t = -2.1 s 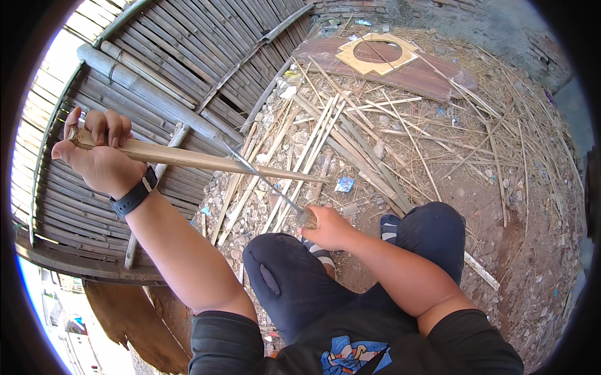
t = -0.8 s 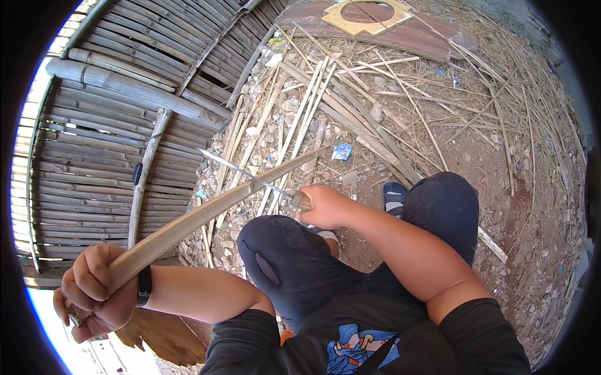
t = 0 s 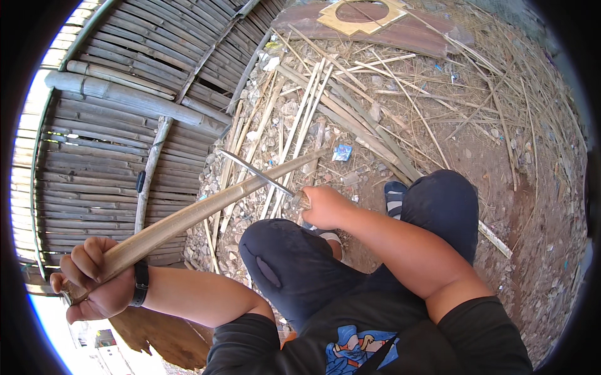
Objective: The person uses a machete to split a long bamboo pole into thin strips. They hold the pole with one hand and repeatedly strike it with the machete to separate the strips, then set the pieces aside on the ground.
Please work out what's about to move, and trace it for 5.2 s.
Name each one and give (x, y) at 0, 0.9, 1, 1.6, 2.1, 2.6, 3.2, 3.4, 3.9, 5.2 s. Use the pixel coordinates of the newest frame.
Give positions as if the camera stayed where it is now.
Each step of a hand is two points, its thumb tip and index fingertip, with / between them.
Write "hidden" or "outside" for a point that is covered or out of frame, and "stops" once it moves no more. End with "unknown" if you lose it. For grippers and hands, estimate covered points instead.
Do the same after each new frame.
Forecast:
long split bamboo slat: (202, 209) (207, 203) (207, 199) (203, 194) (199, 200) (170, 186) (182, 170) (187, 168) (189, 164) hidden
machete with wooden handle: (266, 178) (245, 197) (275, 179) (268, 177) (273, 174) (263, 167) (223, 168) (270, 157) (268, 161) (250, 157)
left hand: (74, 319)/(63, 287) (67, 311)/(60, 274) (63, 298)/(59, 263) (54, 282)/(53, 249) (54, 288)/(51, 254) (42, 246)/(45, 188) (39, 212)/(45, 172) (37, 211)/(46, 173) (42, 191)/(52, 172) unknown
right hand: (304, 216)/(305, 199) (299, 225)/(298, 209) (306, 218)/(308, 206) (303, 216)/(306, 203) (309, 207)/(315, 188) (290, 201)/(303, 190) (265, 211)/(271, 195) (287, 200)/(295, 188) (292, 205)/(298, 191) (276, 199)/(282, 188)

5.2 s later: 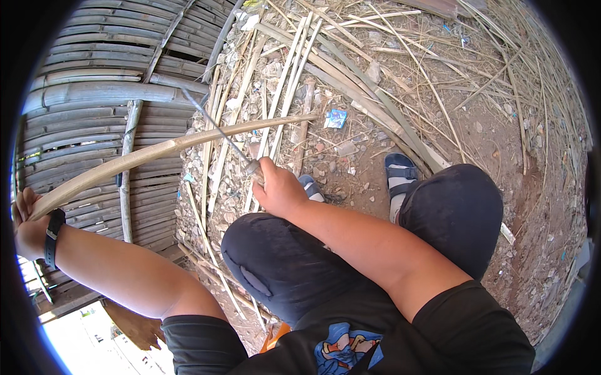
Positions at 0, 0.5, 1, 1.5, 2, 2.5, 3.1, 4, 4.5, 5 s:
machete with wooden handle: (225, 137) (241, 136) (267, 139) (267, 142) (304, 138) (304, 139) (243, 136) (271, 142) (287, 138) (270, 136)
right hand: (261, 184)/(266, 169) (271, 181)/(276, 166) (283, 176)/(288, 164) (288, 177)/(290, 163) (311, 175)/(318, 164) (312, 174)/(318, 164) (283, 178)/(287, 164) (310, 180)/(313, 165) (313, 178)/(318, 167) (300, 175)/(305, 160)

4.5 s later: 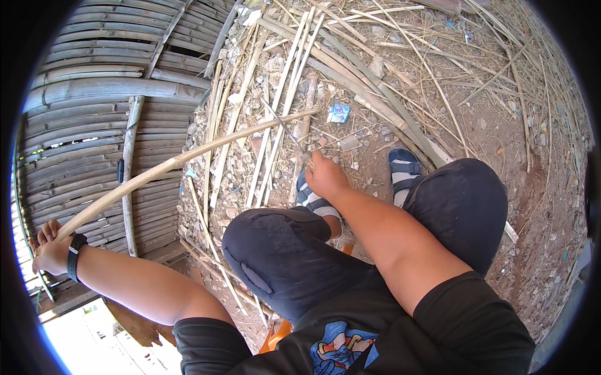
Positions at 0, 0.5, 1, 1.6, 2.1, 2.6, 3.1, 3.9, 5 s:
long split bamboo slat: (177, 160) (177, 160) (177, 162) (176, 166) (179, 169) (178, 174) (179, 173) (182, 172) (184, 176)
machete with wooden handle: (289, 132) (272, 130) (255, 130) (260, 130) (275, 132) (266, 136) (289, 137) (300, 131) (309, 138)
right hand: (315, 173)/(320, 161) (302, 169)/(308, 154) (283, 169)/(288, 155) (285, 168)/(291, 155) (294, 170)/(299, 162) (289, 172)/(294, 164) (306, 171)/(312, 159) (300, 175)/(306, 174) (323, 176)/(330, 166)

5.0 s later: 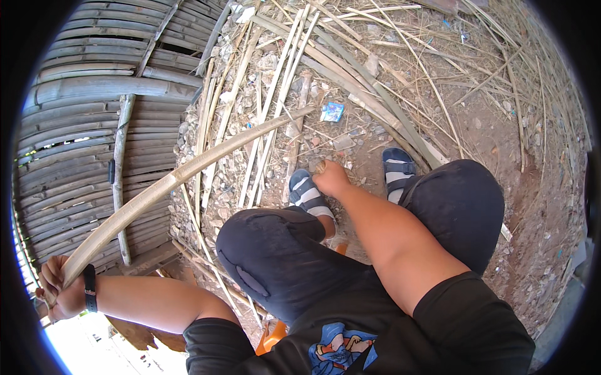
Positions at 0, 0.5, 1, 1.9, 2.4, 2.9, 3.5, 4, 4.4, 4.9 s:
long split bamboo slat: (176, 177) (179, 184) (187, 187) (184, 186) (183, 187) (184, 187) (182, 185) stops
machete with wooden handle: (302, 138) (266, 139) (301, 129) (290, 138) (261, 137) (285, 135) (300, 135) (231, 149) (227, 151) (246, 141)
right hand: (316, 176)/(324, 165) (280, 171)/(284, 165) (313, 169)/(315, 161) (309, 169)/(313, 160) (300, 171)/(302, 157) (310, 171)/(314, 160) (318, 175)/(324, 165) (275, 181)/(276, 171) (272, 181)/(272, 169) (284, 179)/(287, 165)

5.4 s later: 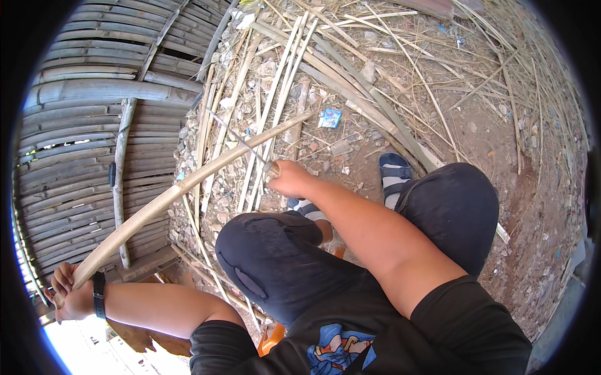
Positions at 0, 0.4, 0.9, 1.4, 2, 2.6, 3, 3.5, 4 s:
long split bamboo slat: (180, 187) (181, 189) (180, 187) (180, 187) (183, 190) (178, 191) (175, 193) (168, 196) (177, 194)
machete with wooden handle: (246, 144) (301, 139) (297, 140) (300, 140) (267, 146) (254, 150) (224, 149) (250, 142) (282, 132)
right hand: (274, 183)/(277, 174) (304, 177)/(306, 172) (302, 179)/(307, 174) (303, 181)/(307, 179) (284, 183)/(287, 177) (288, 184)/(289, 175) (259, 187)/(262, 183) (274, 185)/(276, 181) (296, 174)/(299, 171)

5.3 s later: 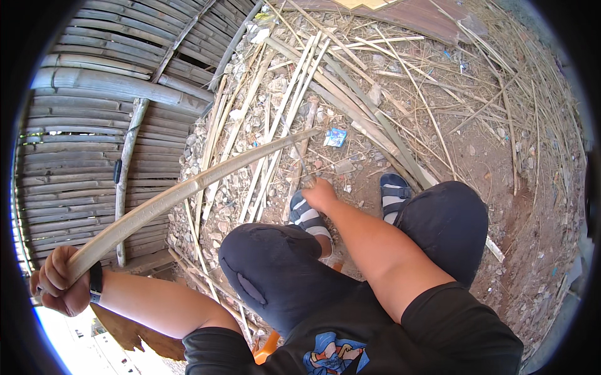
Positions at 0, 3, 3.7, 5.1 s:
long split bamboo slat: (186, 188) (165, 159) (131, 182) (178, 32)
machete with wooden handle: (300, 156) (265, 139) (344, 49) outside
right hand: (304, 190)/(308, 181) (277, 187)/(280, 187) (383, 109)/(389, 98) (417, 61)/(425, 61)

